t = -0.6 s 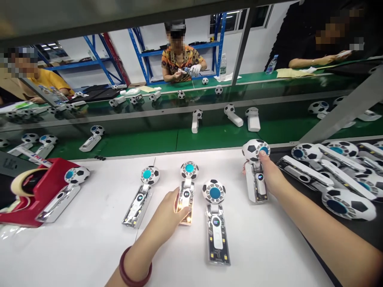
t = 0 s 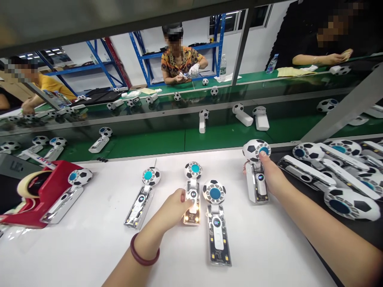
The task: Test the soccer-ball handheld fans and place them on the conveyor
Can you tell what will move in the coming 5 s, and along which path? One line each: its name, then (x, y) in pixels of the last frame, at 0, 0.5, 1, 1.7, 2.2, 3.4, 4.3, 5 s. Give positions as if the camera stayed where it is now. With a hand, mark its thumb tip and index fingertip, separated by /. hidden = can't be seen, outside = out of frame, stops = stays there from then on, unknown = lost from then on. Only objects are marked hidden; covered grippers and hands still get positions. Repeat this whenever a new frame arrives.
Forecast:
soccer-ball handheld fan: (192, 193) (195, 181) (194, 181) (197, 183) (197, 182) (186, 190) (186, 197) (184, 197)
left hand: (192, 200)/(188, 201) (197, 188)/(194, 180) (199, 195)/(198, 179) (209, 205)/(201, 177) (208, 203)/(202, 180) (186, 180)/(192, 175) (187, 181)/(171, 170) unknown

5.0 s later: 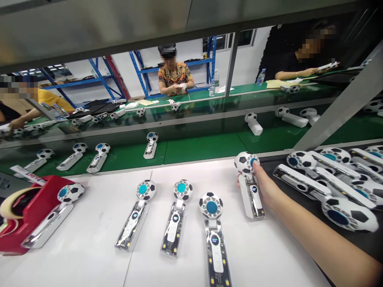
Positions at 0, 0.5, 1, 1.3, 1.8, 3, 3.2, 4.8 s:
soccer-ball handheld fan: (250, 185) (253, 182) (270, 173) (270, 173) (245, 175) (243, 181) (244, 181) (312, 174)
soccer-ball handheld fan: (214, 238) (217, 234) (212, 208) (211, 186) (210, 187) (213, 193) (213, 193) (186, 198)
right hand: (250, 160)/(239, 171) (252, 159)/(239, 170) (272, 161)/(251, 160) (263, 173)/(251, 163) (239, 190)/(234, 172) (239, 197)/(230, 176) (243, 200)/(229, 175) (294, 189)/(264, 164)

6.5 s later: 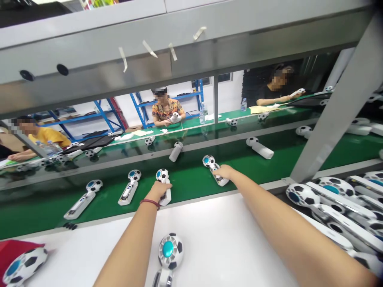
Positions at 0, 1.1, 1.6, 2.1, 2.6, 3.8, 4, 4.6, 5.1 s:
soccer-ball handheld fan: (164, 186) (211, 262) (204, 270) (208, 272) hidden (202, 269) stops
soccer-ball handheld fan: (215, 170) (234, 219) (236, 234) (236, 236) (235, 238) stops
left hand: (170, 182)/(167, 183) (218, 258)/(213, 250) outside/(213, 257) outside/(208, 246) unknown
right hand: (212, 170)/(214, 170) (228, 228)/(227, 215) (237, 260)/(227, 226) (237, 266)/(225, 227) (238, 267)/(226, 228) (239, 278)/(225, 228) (239, 276)/(226, 228) (240, 282)/(226, 229) (240, 281)/(225, 228)

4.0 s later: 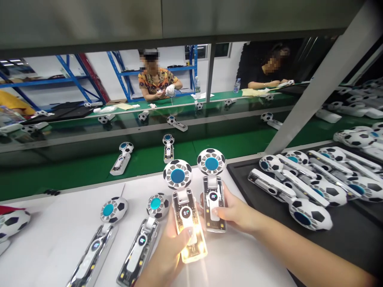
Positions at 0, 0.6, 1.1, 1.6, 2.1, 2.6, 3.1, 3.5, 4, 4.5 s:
soccer-ball handheld fan: (185, 210) (185, 210) (186, 210) (186, 210) (187, 210) (186, 210) (186, 211) (177, 209) stops
soccer-ball handheld fan: (213, 191) (213, 191) (212, 191) (212, 191) (212, 191) (212, 191) (212, 197) (216, 218) (216, 221) (210, 199)
left hand: (194, 225)/(194, 205) (194, 227)/(194, 206) (195, 228)/(193, 204) (196, 229)/(195, 206) (195, 229)/(195, 206) (196, 229)/(195, 206) (195, 229)/(195, 205) (184, 228)/(189, 202) (183, 220)/(190, 203) (185, 223)/(188, 202)
right hand: (213, 211)/(207, 184) (213, 214)/(206, 184) (213, 213)/(206, 183) (212, 216)/(206, 186) (213, 215)/(206, 185) (213, 215)/(206, 186) (209, 193)/(205, 193) (207, 209)/(217, 216) (208, 210)/(217, 216) (214, 214)/(205, 190)

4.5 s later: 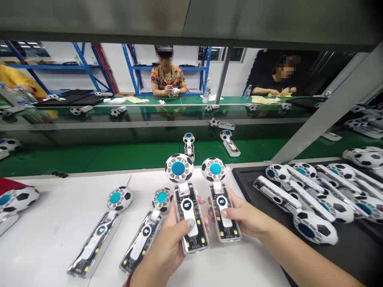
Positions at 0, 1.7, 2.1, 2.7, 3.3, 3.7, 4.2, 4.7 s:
soccer-ball handheld fan: (187, 203) hidden (160, 126) (205, 126) stops
soccer-ball handheld fan: (220, 199) hidden (281, 123) (255, 134) stops
soccer-ball handheld fan: (189, 147) (189, 147) (189, 147) (224, 143) (228, 140) (212, 171) (197, 202) (197, 205)
soccer-ball handheld fan: (230, 143) (230, 143) (230, 143) (261, 140) (287, 140) (248, 184) (232, 184) (228, 192)

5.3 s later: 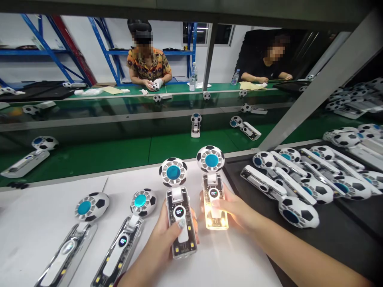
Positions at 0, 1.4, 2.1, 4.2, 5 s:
soccer-ball handheld fan: (178, 206) (177, 206) (178, 207) (111, 140) (162, 133)
soccer-ball handheld fan: (213, 187) (211, 190) (212, 190) hidden (207, 132)
left hand: (188, 218)/(185, 204) (184, 219)/(181, 202) (186, 227)/(182, 202) (127, 135)/(127, 135) (123, 242)/(127, 225)
right hand: (212, 203)/(206, 187) (213, 213)/(206, 190) (212, 212)/(206, 190) unknown

